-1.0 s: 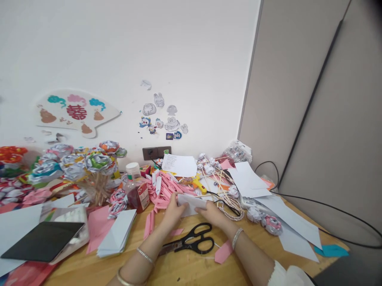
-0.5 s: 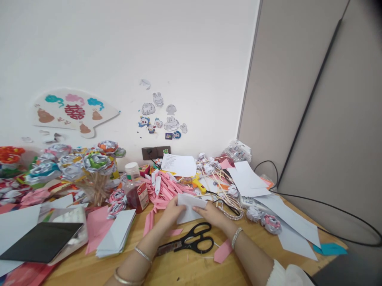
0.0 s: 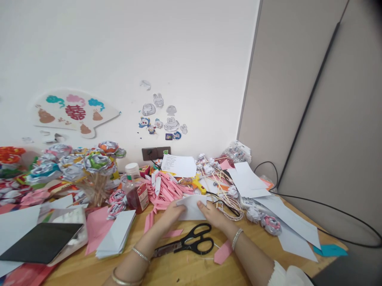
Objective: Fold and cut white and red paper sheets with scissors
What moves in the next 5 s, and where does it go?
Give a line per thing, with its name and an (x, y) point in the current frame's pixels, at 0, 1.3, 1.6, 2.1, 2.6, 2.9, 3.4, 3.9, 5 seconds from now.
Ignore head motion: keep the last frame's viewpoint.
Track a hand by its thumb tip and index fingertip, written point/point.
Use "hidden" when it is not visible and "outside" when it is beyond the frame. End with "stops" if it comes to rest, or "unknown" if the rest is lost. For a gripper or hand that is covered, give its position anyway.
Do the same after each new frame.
white paper sheets: (192, 208) (196, 220) (193, 212) (190, 210) (190, 210) (189, 208) (190, 208) (197, 216) (191, 208)
left hand: (188, 208)/(191, 205) (199, 221)/(200, 221) (197, 214)/(199, 215) (194, 212)/(194, 212) (194, 214)/(194, 212) (194, 210)/(192, 213) (194, 206)/(191, 213) (195, 208)/(192, 216) (190, 195)/(188, 203)
right hand: (198, 203)/(194, 205) (201, 209)/(196, 210) (204, 195)/(194, 197) (200, 201)/(195, 192) (197, 201)/(194, 193) (197, 201)/(194, 193) (197, 201)/(196, 201) (194, 206)/(194, 205) (199, 199)/(201, 207)

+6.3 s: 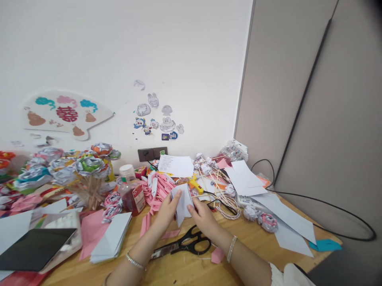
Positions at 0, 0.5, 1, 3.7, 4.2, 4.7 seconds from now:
white paper sheets: (183, 202) (187, 204) (185, 208) (165, 187) stops
black scissors: (185, 243) (185, 243) (185, 243) (184, 219) stops
left hand: (183, 191)/(183, 192) (185, 204)/(186, 193) (185, 202)/(188, 199) (163, 182)/(164, 186) stops

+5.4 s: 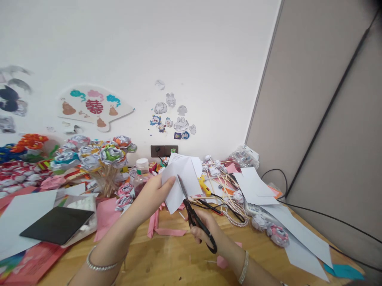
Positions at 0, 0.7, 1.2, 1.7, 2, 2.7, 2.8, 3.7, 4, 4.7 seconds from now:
white paper sheets: (178, 184) (178, 184) (179, 185) (178, 186) (177, 185) (186, 195) (185, 195) (186, 198) stops
black scissors: (193, 214) (192, 213) (193, 213) (194, 213) (194, 212) (200, 212) stops
white paper half-sheets: hidden hidden hidden hidden hidden (201, 185) (201, 185) (202, 193) (203, 195) (200, 196)
left hand: (179, 177)/(176, 184) (178, 177)/(176, 181) (180, 178)/(178, 180) (181, 177)/(179, 176) (180, 177)/(179, 182) (187, 185)/(187, 193) (187, 185)/(187, 193) (190, 191)/(190, 196) (192, 193)/(191, 198) (193, 196)/(190, 203)
right hand: (190, 230)/(186, 221) (189, 230)/(188, 224) (192, 228)/(188, 222) (188, 228)/(188, 222) (192, 224)/(189, 221) (196, 219)/(193, 220) (196, 218)/(193, 220) (195, 210)/(193, 223) stops

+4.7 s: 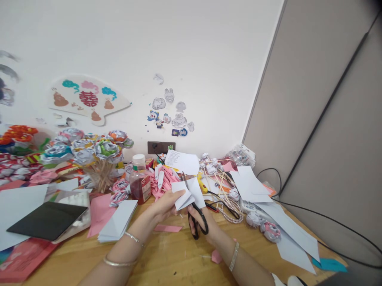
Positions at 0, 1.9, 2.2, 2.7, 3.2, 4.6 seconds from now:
white paper sheets: (183, 195) hidden (178, 206) (182, 206) hidden (185, 218)
black scissors: (194, 208) (223, 200) stops
white paper half-sheets: (197, 193) (191, 206) (191, 208) (191, 210) (192, 212) hidden
right hand: (190, 208)/(188, 216) (199, 209)/(199, 204) unknown

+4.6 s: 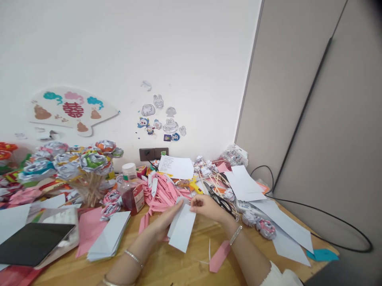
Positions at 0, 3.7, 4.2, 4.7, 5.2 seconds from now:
white paper sheets: (181, 225) (113, 228) hidden hidden hidden
thick stack of paper strips: (109, 236) (109, 236) (113, 240) (119, 238) (121, 239)
narrow pink folded paper strip: (165, 239) (165, 239) (165, 239) (162, 242) (169, 226)
left hand: (185, 200)/(189, 211) (121, 219)/(113, 226) (122, 226)/(111, 230) (127, 226)/(118, 223) (128, 224)/(119, 222)
right hand: (190, 210)/(190, 209) (173, 225)/(167, 219) (174, 226)/(167, 221) (166, 245)/(162, 239) (171, 235)/(163, 227)

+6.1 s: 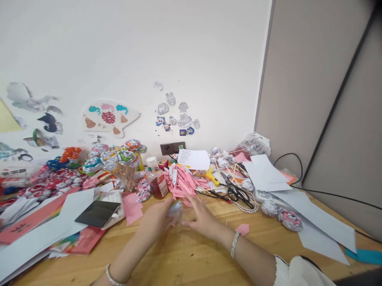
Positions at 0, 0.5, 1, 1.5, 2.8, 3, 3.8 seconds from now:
thick stack of paper strips: (175, 213) (180, 217) (183, 219) (184, 220) (185, 230) (188, 230) (178, 216)
left hand: (170, 218)/(175, 204) (175, 214)/(167, 208) (169, 212)/(169, 210) (171, 210)/(171, 209) (193, 221)/(195, 230) (194, 217)/(197, 231) (177, 201)/(187, 207)
right hand: (184, 224)/(183, 196) (190, 218)/(186, 204) (191, 211)/(188, 204) (188, 211)/(188, 204) (188, 229)/(182, 210) (190, 233)/(183, 205) (179, 238)/(179, 221)

